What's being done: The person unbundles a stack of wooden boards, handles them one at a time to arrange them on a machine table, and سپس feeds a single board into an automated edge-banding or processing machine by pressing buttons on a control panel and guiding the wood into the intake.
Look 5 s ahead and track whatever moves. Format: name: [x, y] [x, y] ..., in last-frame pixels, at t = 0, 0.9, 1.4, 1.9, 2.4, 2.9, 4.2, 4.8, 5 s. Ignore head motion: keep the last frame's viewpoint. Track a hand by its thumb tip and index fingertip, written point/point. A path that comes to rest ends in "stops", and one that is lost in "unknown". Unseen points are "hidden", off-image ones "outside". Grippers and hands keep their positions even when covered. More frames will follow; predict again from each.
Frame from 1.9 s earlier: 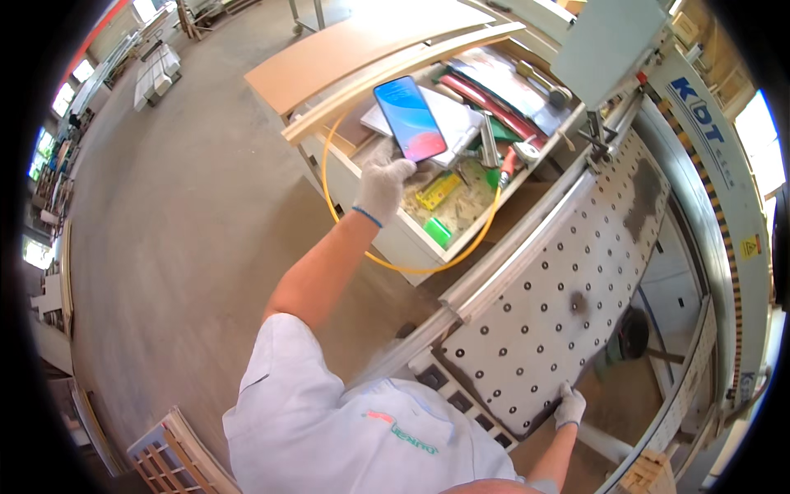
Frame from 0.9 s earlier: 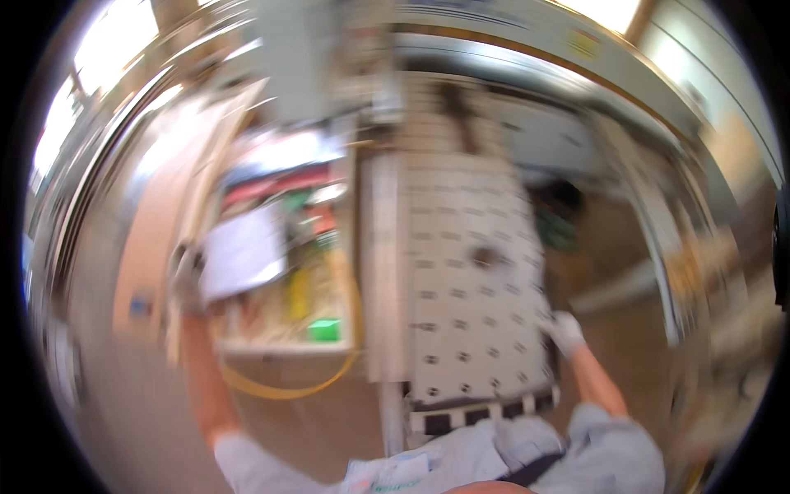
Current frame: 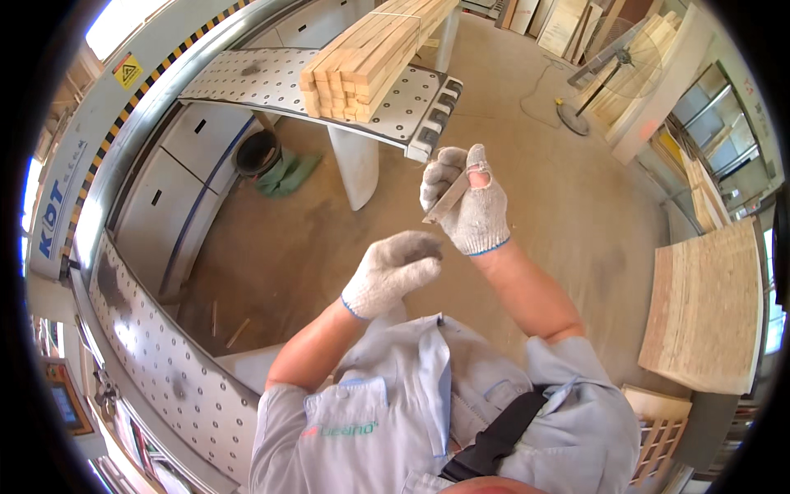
small metal blade: [447, 198] [433, 35] [413, 33] [448, 41] [506, 49] [512, 26] hidden [482, 59] [514, 103]
white plastic strap: [393, 15] [393, 15] [391, 20] [420, 26] [448, 33] hidden hidden hidden hidden
left hand: [433, 262]/[437, 244] [367, 66]/[350, 61] [352, 75]/[332, 73] [348, 77]/[331, 75] [427, 28]/[420, 18] [449, 8]/[444, 0] [423, 1]/outside [528, 83]/[518, 89] [539, 108]/[532, 119]
right hand: [482, 143]/[443, 153] [439, 37]/[439, 41] [411, 28]/[419, 32] [457, 43]/[454, 48] [511, 52]/[507, 54] [514, 27]/[512, 28] outside [487, 58]/[484, 61] [513, 97]/[508, 102]

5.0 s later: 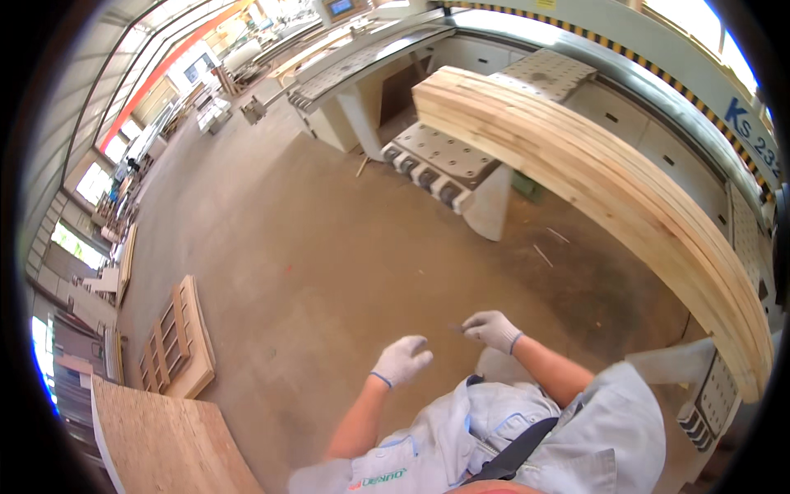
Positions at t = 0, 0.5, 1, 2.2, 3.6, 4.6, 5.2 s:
small metal blade: [457, 327] [337, 222] [305, 136] hidden hidden hidden hidden
stack of long wooden boards: [623, 185] [623, 185] [623, 185] [623, 185] [623, 185] [483, 85] [491, 92]
left hand: [429, 356]/[422, 341] [299, 307]/[302, 310] [286, 169]/[289, 172] [303, 64]/[308, 65] [349, 87]/[354, 88] [447, 93]/[466, 79] [452, 98]/[476, 92]
right hand: [466, 329]/[465, 325] [342, 225]/[345, 224] [305, 136]/[307, 136] [330, 98]/[333, 101] [357, 140]/[358, 140] [430, 112]/[436, 128] [432, 113]/[442, 127]

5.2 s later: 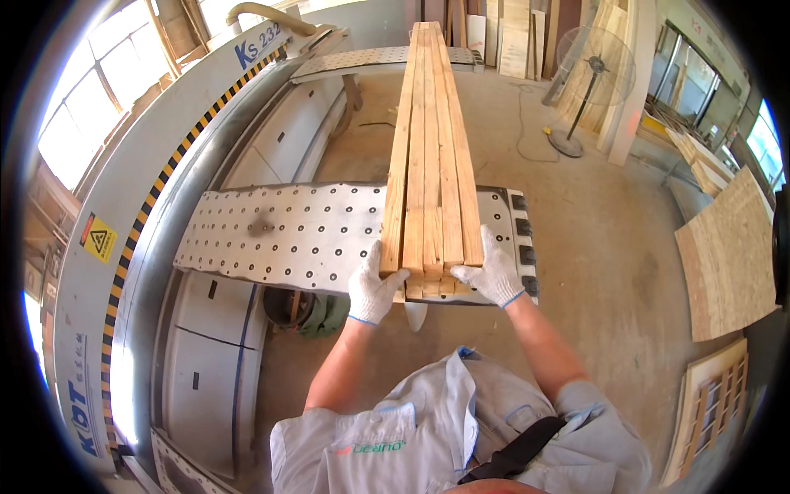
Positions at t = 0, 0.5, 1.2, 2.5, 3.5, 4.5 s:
stack of long wooden boards: [431, 161] [443, 211] [425, 166] [428, 183] [423, 173] [398, 132]
left hand: [403, 268]/[374, 241] [415, 144]/[366, 112] [413, 278]/[383, 243] [421, 281]/[389, 232] [420, 277]/[390, 225] [344, 174]/[362, 155]
right hand: [457, 266]/[485, 222] [466, 262]/[492, 221] [459, 272]/[466, 224] [456, 279]/[468, 226] [439, 277]/[450, 238] [417, 210]/[465, 158]

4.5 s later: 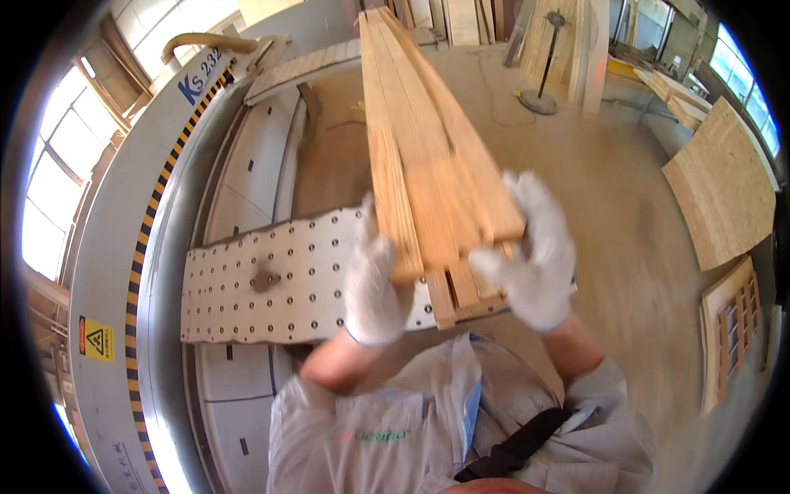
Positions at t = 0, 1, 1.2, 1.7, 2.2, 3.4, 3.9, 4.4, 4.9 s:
stack of long wooden boards: [426, 154] [428, 141] [439, 170] [434, 164] [422, 177] [422, 177] [422, 177] [422, 177] [428, 169]
bunch of three wooden boards: hidden hidden hidden hidden [384, 151] [337, 280] [339, 212] [328, 229] [333, 228]
left hand: [388, 233]/[383, 189] [396, 222]/[341, 177] [387, 270]/[390, 230] [416, 288]/[422, 254] [364, 269]/[378, 224] [253, 432]/[310, 387] [165, 411]/[207, 379] [285, 352]/[310, 333] [302, 364]/[328, 348]
right hand: [479, 252]/[520, 179] [489, 225]/[492, 166] [469, 265]/[475, 231] [445, 300]/[480, 250] [402, 221]/[395, 208] [360, 421]/[313, 367] [331, 356]/[295, 296] [345, 328]/[336, 317] [469, 276]/[526, 239]

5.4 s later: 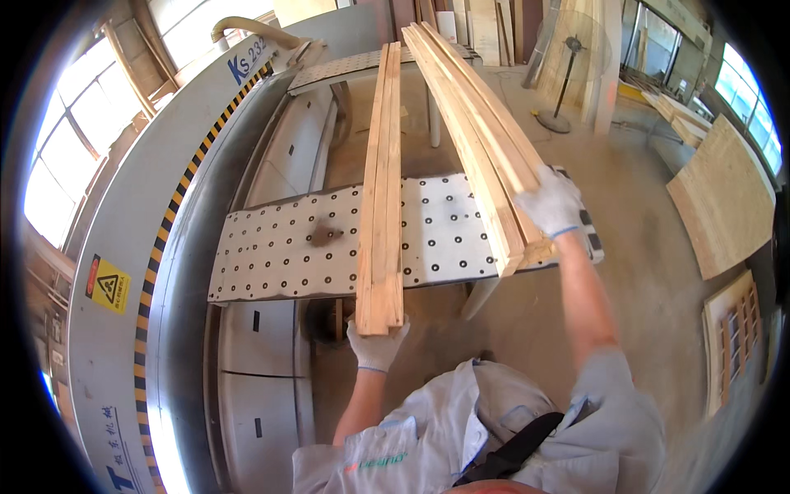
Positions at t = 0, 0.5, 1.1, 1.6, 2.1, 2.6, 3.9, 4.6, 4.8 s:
stack of long wooden boards: [488, 136] [497, 156] [497, 156] [497, 156] [503, 149] [501, 147] [539, 96] [520, 132] [512, 138]
pair of wooden boards: hidden [452, 174] [419, 188] stops
left hand: [352, 316]/[373, 297] [357, 312]/[380, 298] [345, 329]/[371, 316] [508, 269]/[474, 234] [502, 250]/[474, 215] [512, 256]/[490, 228] [581, 118]/[559, 93] [545, 236]/[527, 203] [537, 250]/[519, 217]
right hand: [525, 194]/[539, 174] [469, 307]/[486, 278] [456, 300]/[468, 282] [556, 252]/[582, 217] [545, 243]/[552, 203] [542, 242]/[548, 211] [599, 112]/[597, 92] [563, 229]/[571, 195] [556, 239]/[562, 210]

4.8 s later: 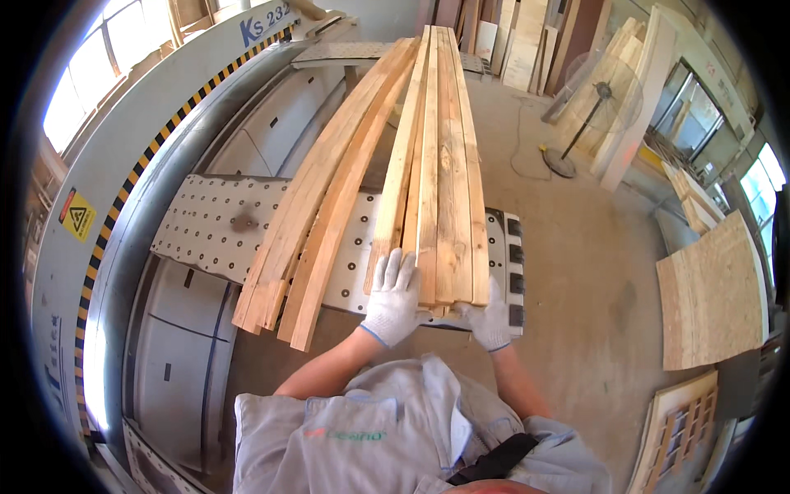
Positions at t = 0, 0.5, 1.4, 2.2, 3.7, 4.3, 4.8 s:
stack of long wooden boards: [444, 173] [439, 177] [423, 175] stops
bunch of three wooden boards: [309, 185] [309, 185] [279, 204] [211, 181] hidden hidden hidden
single long wooden board: hidden hidden hidden hidden [182, 190] [269, 229] [291, 416]
left hand: [427, 307]/[415, 266] [410, 308]/[382, 262] [266, 318]/[247, 316] [151, 270]/[177, 245] [182, 256]/[209, 235] [216, 388]/[227, 391] outside
right hand: [456, 302]/[480, 271] [456, 300]/[472, 276] [478, 297]/[520, 276] [197, 292]/[233, 225] [273, 317]/[276, 308] [286, 277]/[283, 286] [282, 380]/[280, 371]

